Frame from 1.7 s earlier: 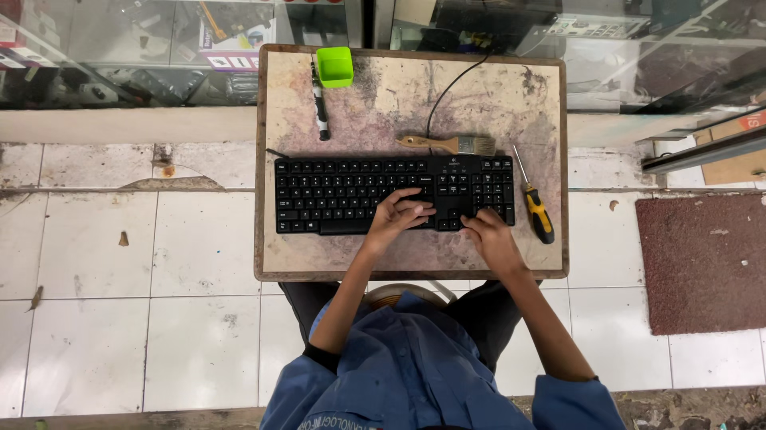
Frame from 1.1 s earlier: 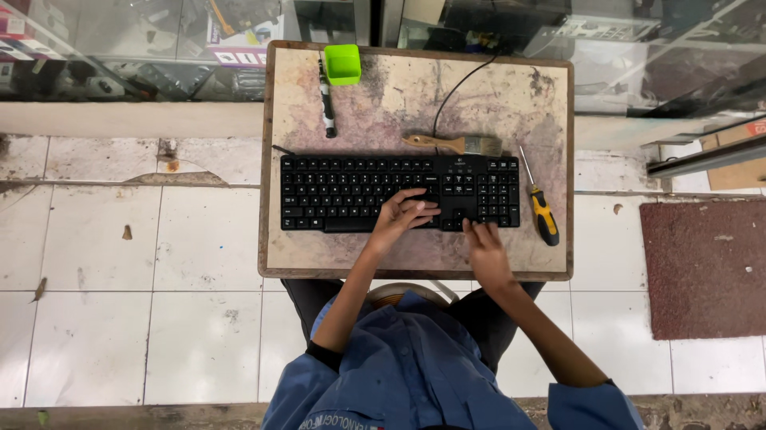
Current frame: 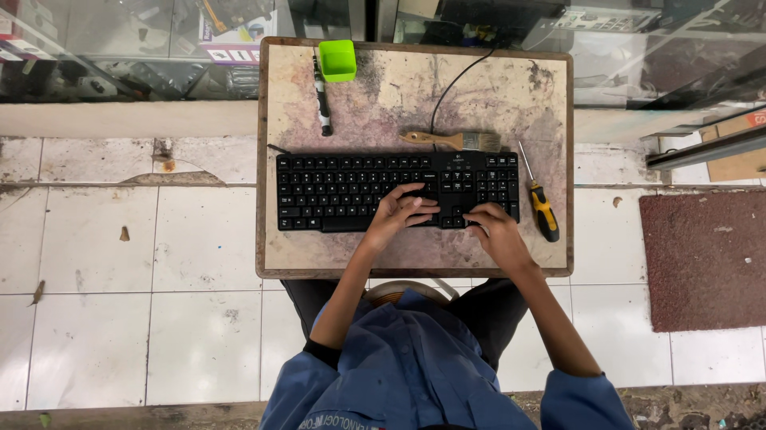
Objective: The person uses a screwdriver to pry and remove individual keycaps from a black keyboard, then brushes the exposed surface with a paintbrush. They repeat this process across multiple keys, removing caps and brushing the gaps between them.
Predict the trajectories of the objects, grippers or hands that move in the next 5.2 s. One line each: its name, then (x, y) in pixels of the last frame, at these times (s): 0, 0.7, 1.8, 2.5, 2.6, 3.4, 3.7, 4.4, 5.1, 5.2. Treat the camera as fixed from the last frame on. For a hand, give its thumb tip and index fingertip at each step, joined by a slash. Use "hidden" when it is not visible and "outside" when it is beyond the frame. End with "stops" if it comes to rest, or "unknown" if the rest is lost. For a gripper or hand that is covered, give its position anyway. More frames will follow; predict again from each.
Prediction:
left hand: (420, 200)/(425, 186) (464, 270)/(455, 226) (462, 263)/(458, 224) (463, 263)/(459, 224) (463, 263)/(459, 224) (463, 263)/(459, 224) (463, 262)/(459, 224) (463, 262)/(459, 224) (465, 263)/(468, 219) (462, 264)/(470, 220)

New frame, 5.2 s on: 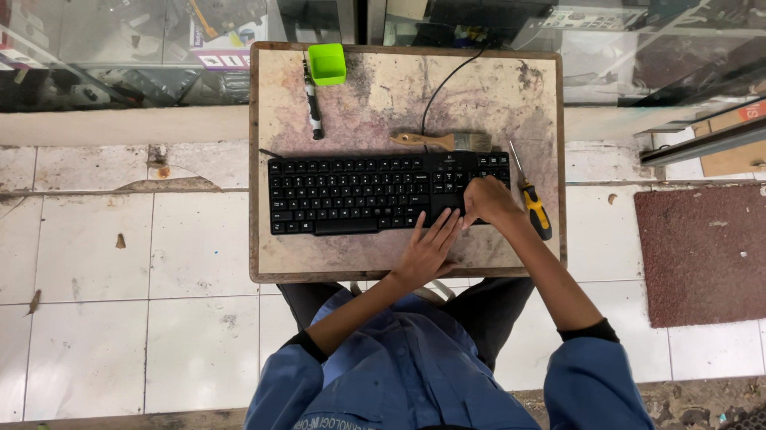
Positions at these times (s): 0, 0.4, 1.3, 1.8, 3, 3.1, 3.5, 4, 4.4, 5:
black keyboard: (389, 192) (389, 192) (389, 193) (389, 192) (378, 197) (371, 199) (364, 202) stops
yellow and black screwdriver: (530, 199) (530, 199) (530, 199) (527, 192) (511, 208) (505, 210) (491, 232) (513, 203) (472, 251) (469, 251)
left hand: (457, 264)/(463, 220) (460, 263)/(459, 222) (464, 267)/(463, 225) (447, 243)/(443, 213) (430, 249)/(425, 224) (423, 251)/(419, 225) (415, 252)/(409, 229) (417, 252)/(411, 228) (416, 251)/(409, 227) (461, 241)/(450, 204)
right hand: (458, 224)/(466, 214) (457, 228)/(468, 214) (465, 228)/(467, 220) (525, 204)/(537, 183) (496, 215)/(504, 228) (490, 217)/(498, 230) (483, 248)/(493, 245) (512, 225)/(524, 206) (473, 276)/(472, 245) (466, 275)/(472, 244)

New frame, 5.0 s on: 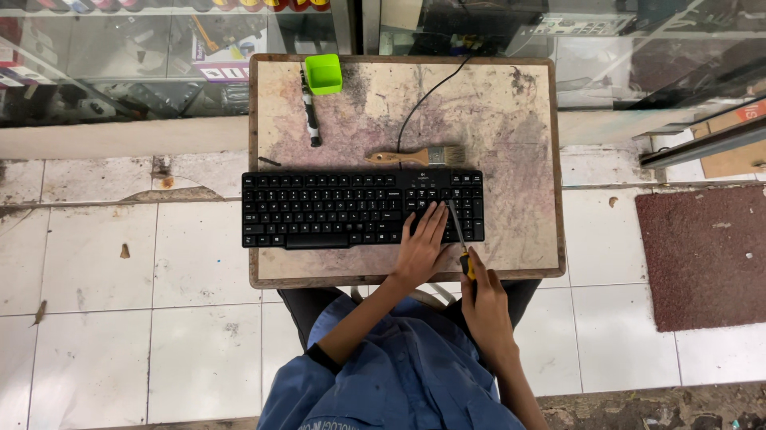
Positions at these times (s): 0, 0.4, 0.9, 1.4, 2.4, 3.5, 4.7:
yellow and black screwdriver: (466, 254) (463, 249) (465, 232) (463, 231) (452, 247) (483, 245) (471, 243)
left hand: (459, 245)/(447, 209) (461, 243)/(448, 207) (460, 243)/(448, 210) (438, 227)/(443, 206) (439, 215)/(456, 193) (447, 192)/(452, 183) (454, 201)/(454, 184)
right hand: (463, 279)/(469, 248) (463, 272)/(466, 246) (472, 246)/(470, 231) (464, 242)/(468, 228) (449, 270)/(453, 243) (493, 263)/(486, 245) (473, 268)/(473, 243)

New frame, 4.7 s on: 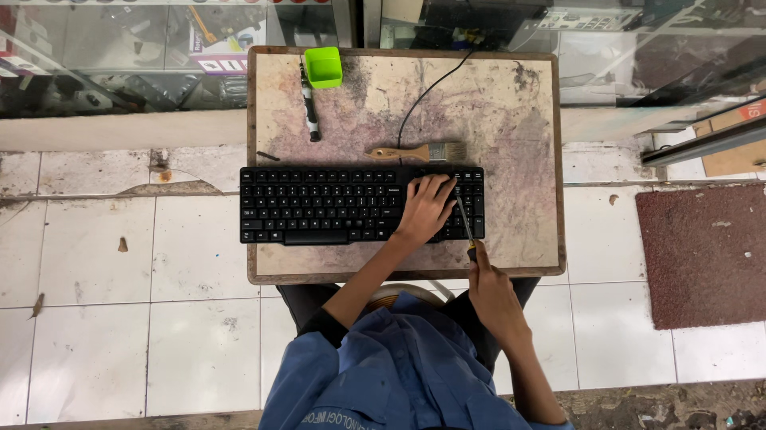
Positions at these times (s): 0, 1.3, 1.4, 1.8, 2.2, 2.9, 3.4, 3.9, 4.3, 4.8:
yellow and black screwdriver: (470, 241) (481, 225) (475, 236) (470, 245) (476, 230) (463, 241) (462, 242) (463, 243) (466, 248) (474, 250)
right hand: (472, 266)/(473, 241) (482, 244)/(487, 233) (476, 262)/(481, 236) (469, 270)/(477, 245) (477, 248)/(485, 230) (459, 267)/(468, 241) (461, 265)/(464, 240) (463, 264)/(465, 241) (466, 272)/(471, 246) (478, 273)/(479, 248)

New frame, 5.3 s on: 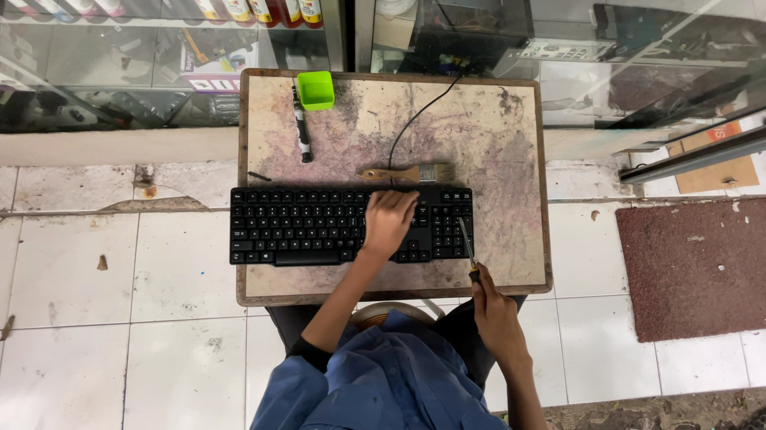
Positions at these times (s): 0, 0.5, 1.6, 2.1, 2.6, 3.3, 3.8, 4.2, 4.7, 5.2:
yellow and black screwdriver: (473, 263) (471, 263) (468, 257) (461, 261) (456, 265) (469, 272) (482, 263) stops
black keycap: hidden hidden hidden hidden hidden (459, 212) (411, 203) hidden hidden hidden
left hand: (412, 202)/(416, 195) (408, 207)/(413, 199) (453, 228)/(467, 209) (454, 229)/(465, 211) (452, 228)/(465, 210) (456, 213)/(462, 207) (404, 213)/(411, 204) (441, 229)/(449, 220) (462, 237)/(465, 218) (462, 238)/(465, 219)
right hand: (476, 288)/(478, 263) (475, 285)/(477, 260) (463, 282)/(472, 262) (453, 287)/(462, 261) (452, 288)/(460, 263) (472, 298)/(474, 269) (483, 288)/(488, 262) (477, 290)/(485, 260) stops

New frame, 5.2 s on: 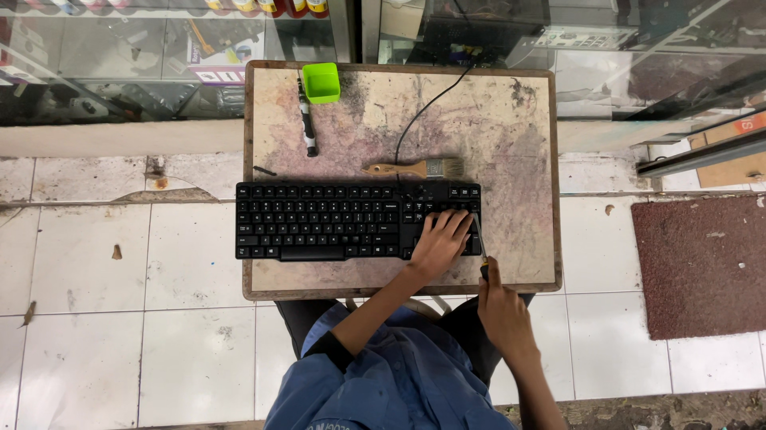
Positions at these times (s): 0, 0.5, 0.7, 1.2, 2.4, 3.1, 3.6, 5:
yellow and black screwdriver: (485, 257) (497, 240) (495, 235) (484, 255) (475, 263) (475, 272) (460, 272) (458, 265)
black keycap: hidden hidden hidden hidden (473, 208) (425, 187) hidden hidden
left hand: (468, 235)/(471, 215) (469, 235)/(471, 215) (468, 234)/(471, 215) (474, 228)/(480, 206) (464, 209)/(474, 207) (416, 190)/(427, 182) (381, 206)/(391, 199) (437, 231)/(447, 213)
right hand: (480, 284)/(489, 258) (500, 248)/(507, 250) (500, 240)/(505, 241) (483, 276)/(490, 258) (470, 288)/(479, 262) (470, 298)/(480, 269) (461, 301)/(464, 271) (463, 287)/(464, 265)

